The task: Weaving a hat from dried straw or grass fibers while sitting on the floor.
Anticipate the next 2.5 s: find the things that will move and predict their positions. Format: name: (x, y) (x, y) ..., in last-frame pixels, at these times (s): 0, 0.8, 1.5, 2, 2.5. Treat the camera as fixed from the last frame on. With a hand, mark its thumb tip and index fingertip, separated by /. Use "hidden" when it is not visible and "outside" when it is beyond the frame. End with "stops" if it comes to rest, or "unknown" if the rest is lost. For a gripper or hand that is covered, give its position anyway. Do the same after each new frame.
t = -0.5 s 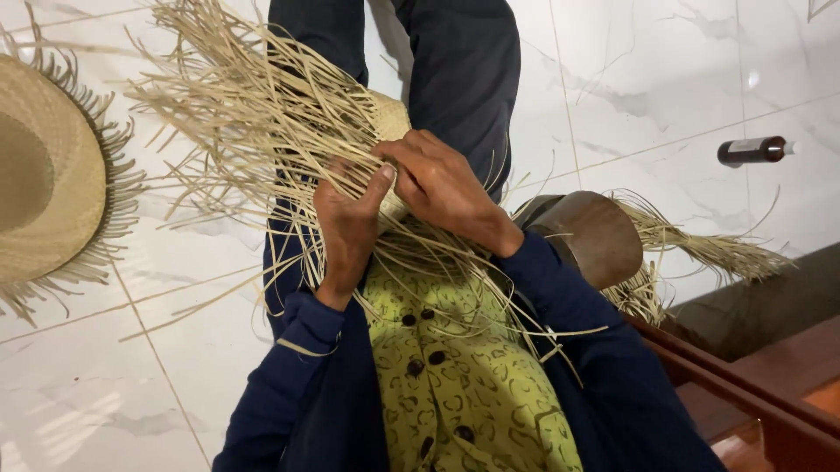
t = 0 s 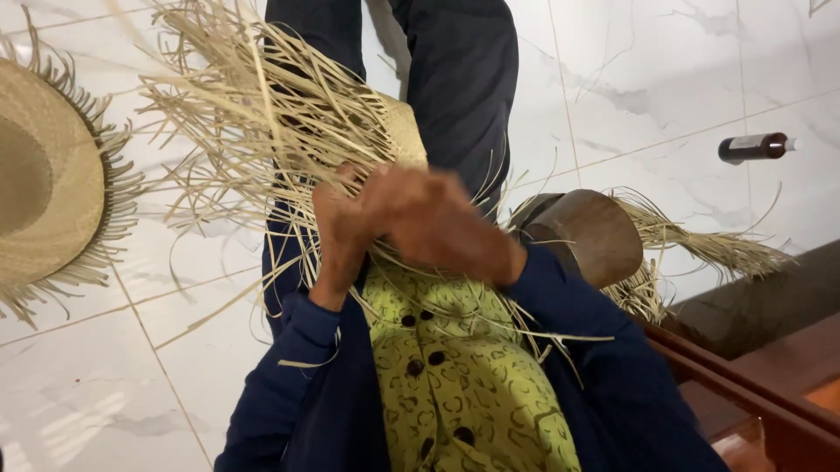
partly woven straw hat: (352, 142) (360, 150) (346, 155) (338, 158) (339, 165)
left hand: (379, 163)/(379, 189) (390, 193)/(378, 198) (347, 230)/(323, 225) (334, 237)/(338, 241) (354, 230)/(346, 226)
right hand: (390, 197)/(364, 208) (329, 283)/(345, 279) (319, 291)/(332, 289) (318, 297)/(316, 292) (339, 325)/(328, 315)

